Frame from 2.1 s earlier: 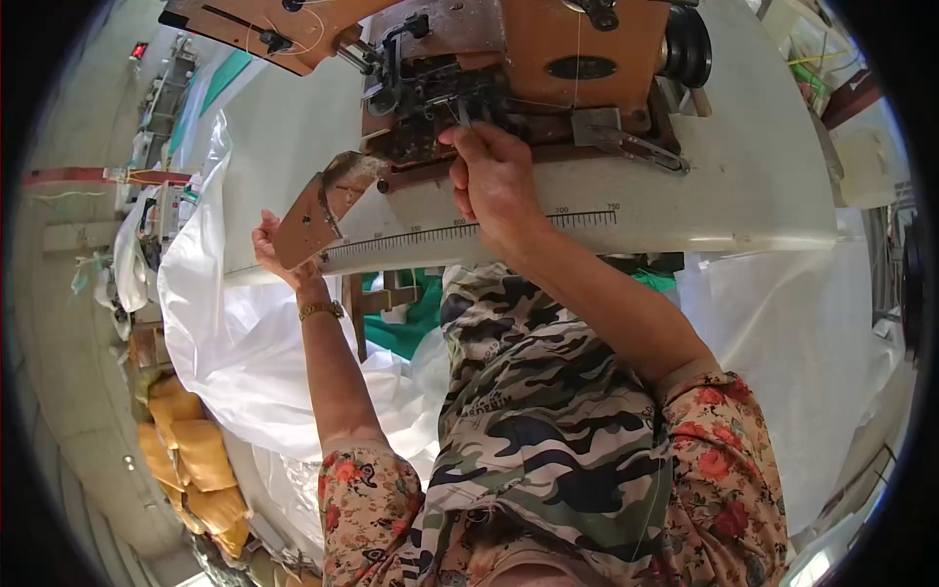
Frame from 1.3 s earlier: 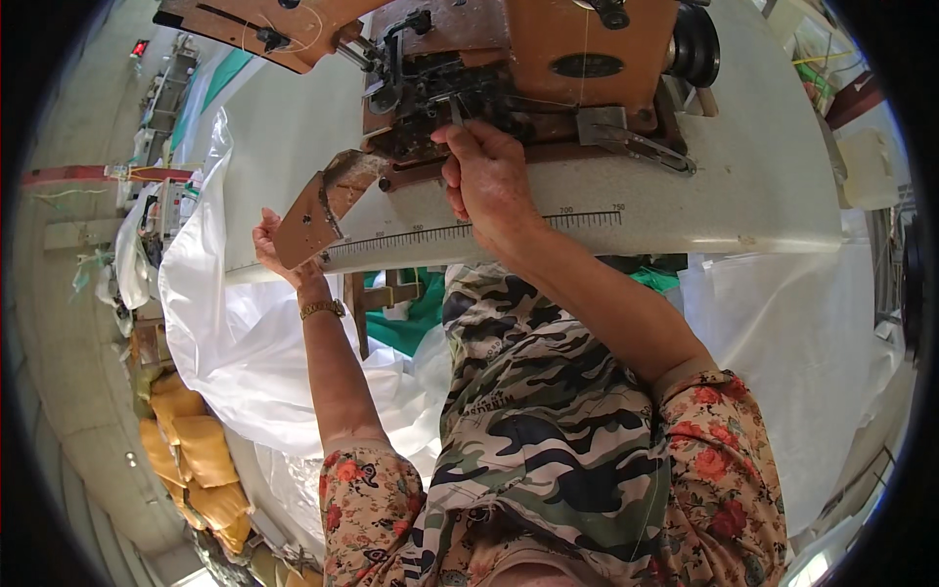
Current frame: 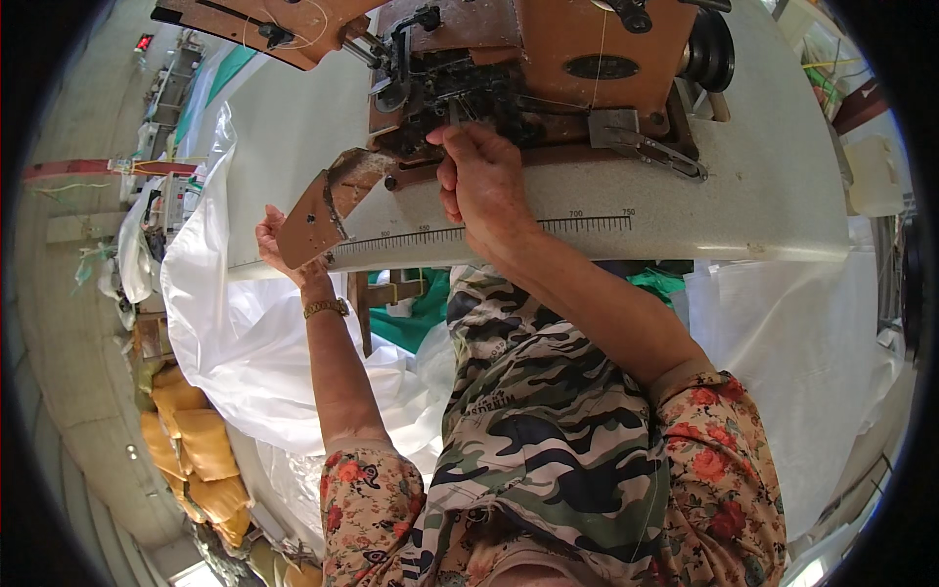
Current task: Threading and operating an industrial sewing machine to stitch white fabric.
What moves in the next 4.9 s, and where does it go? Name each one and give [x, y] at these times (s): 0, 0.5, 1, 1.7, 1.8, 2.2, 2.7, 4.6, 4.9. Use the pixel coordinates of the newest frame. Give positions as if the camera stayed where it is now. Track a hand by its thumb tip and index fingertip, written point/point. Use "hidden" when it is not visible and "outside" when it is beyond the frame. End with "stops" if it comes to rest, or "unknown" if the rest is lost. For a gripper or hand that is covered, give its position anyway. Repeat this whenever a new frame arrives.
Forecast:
left hand: [265, 210]/[280, 219] [268, 209]/[282, 220] [268, 254]/[284, 259] [298, 224]/[292, 226] [300, 221]/[291, 224] [307, 218]/[293, 221] [303, 217]/[293, 222] [325, 220]/[292, 225] [309, 219]/[291, 226]

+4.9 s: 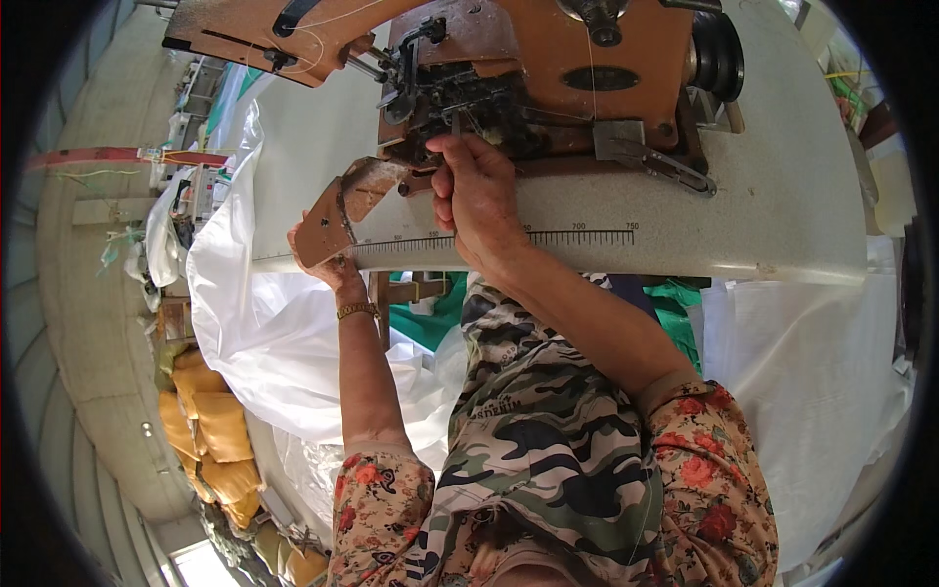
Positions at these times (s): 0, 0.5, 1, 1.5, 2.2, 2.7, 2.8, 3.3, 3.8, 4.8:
left hand: [331, 217]/[313, 223] [322, 221]/[311, 224] [328, 217]/[315, 222] [320, 218]/[315, 225] [316, 223]/[314, 225] [318, 217]/[315, 226] [319, 217]/[316, 227] [322, 216]/[316, 225] [312, 222]/[314, 229] [316, 214]/[316, 229]

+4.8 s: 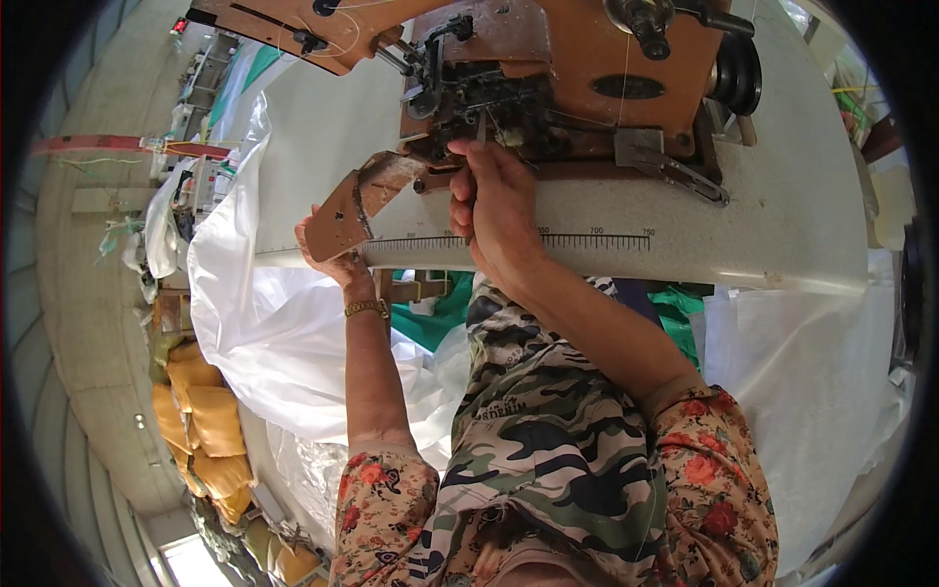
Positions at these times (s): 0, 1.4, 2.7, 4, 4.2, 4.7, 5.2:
curved metal tweezers: [481, 134] [531, 278] [577, 335] [611, 325] stops
thin white thread: hidden [486, 220] [528, 345] [545, 360] [545, 356] [521, 345] [535, 340]
left hand: [325, 208]/[325, 223] [441, 267]/[445, 251] [522, 352]/[518, 346] [506, 345]/[509, 336] [512, 346]/[514, 337] [454, 335]/[470, 351] [485, 322]/[498, 332]
right hand: [471, 146]/[453, 153] [537, 288]/[511, 306] [547, 360]/[539, 356] [592, 352]/[580, 349] [591, 353]/[579, 351] [595, 346]/[583, 345] [587, 350]/[577, 343]

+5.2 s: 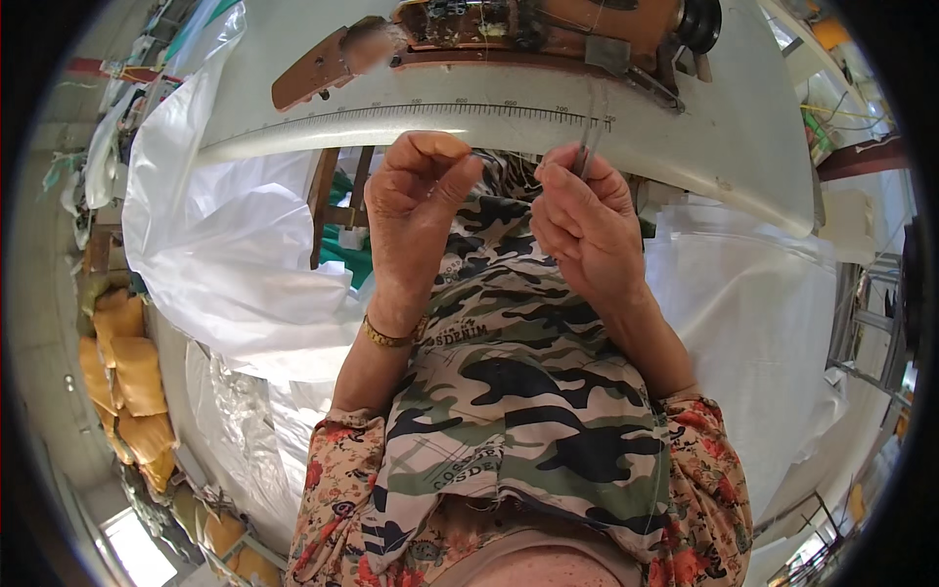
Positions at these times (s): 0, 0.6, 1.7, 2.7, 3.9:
curved metal tweezers: [587, 148] [584, 153] [532, 177] [544, 170] [550, 175]
thin white thread: [508, 166] [517, 164] [505, 95] [506, 98] [514, 104]
left hand: [456, 146]/[465, 167] [481, 154]/[494, 149] [481, 92]/[482, 88] [488, 101]/[491, 95] [497, 109]/[501, 105]
right hand: [563, 173]/[553, 168] [557, 176]/[542, 174] [547, 168]/[499, 169] [558, 170]/[509, 164] [560, 176]/[519, 177]

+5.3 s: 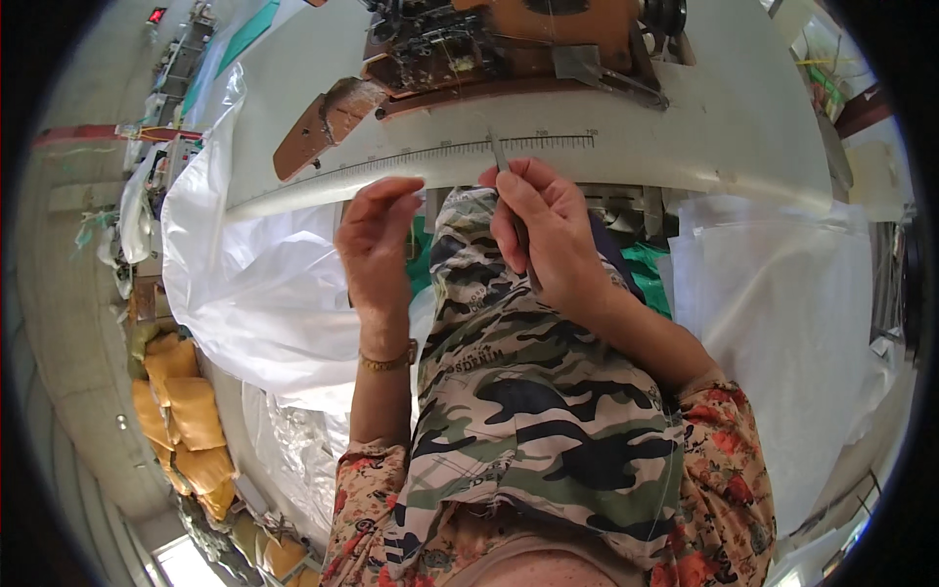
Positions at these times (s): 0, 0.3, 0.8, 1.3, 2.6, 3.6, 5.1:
curved metal tweezers: [506, 176] [495, 202] [498, 206] [500, 206] [477, 68] [455, 52] [468, 152]
thin white thread: [486, 117] [457, 129] [458, 141] [458, 141] [472, 54] hidden [432, 113]
left hand: [406, 191]/[410, 184] [444, 156]/[442, 137] [435, 148]/[443, 139] [437, 145]/[444, 137] [264, 150]/[282, 161] [269, 140]/[285, 152] [418, 115]/[414, 111]
right hand: [512, 172]/[487, 188] [497, 197]/[473, 211] [502, 205]/[476, 221] [507, 205]/[477, 219] [469, 78]/[459, 91] [447, 64]/[442, 85] [473, 155]/[461, 184]

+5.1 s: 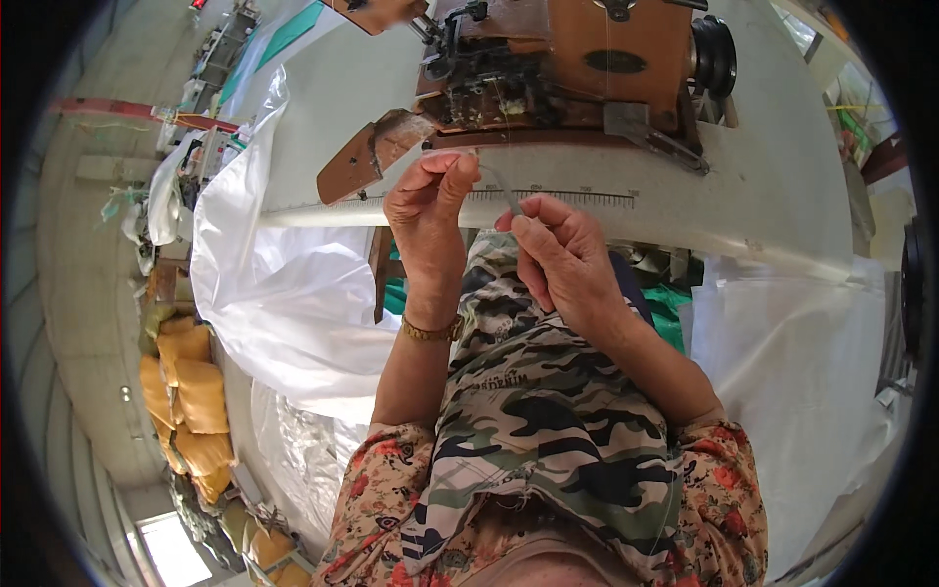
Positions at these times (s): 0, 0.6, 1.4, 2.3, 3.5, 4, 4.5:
curved metal tweezers: [516, 210] [531, 139] [521, 106] [513, 96] stops
thin white thread: [484, 166] [521, 112] hidden hidden hidden hidden hidden
left hand: [470, 165]/[466, 160] [282, 227]/[295, 231] [306, 163]/[322, 171] stops
right hand: [521, 215]/[506, 238] [531, 153]/[519, 167] [513, 121]/[511, 141] [508, 110]/[504, 131] [503, 111]/[499, 131] [502, 110]/[496, 131] [510, 110]/[509, 128]

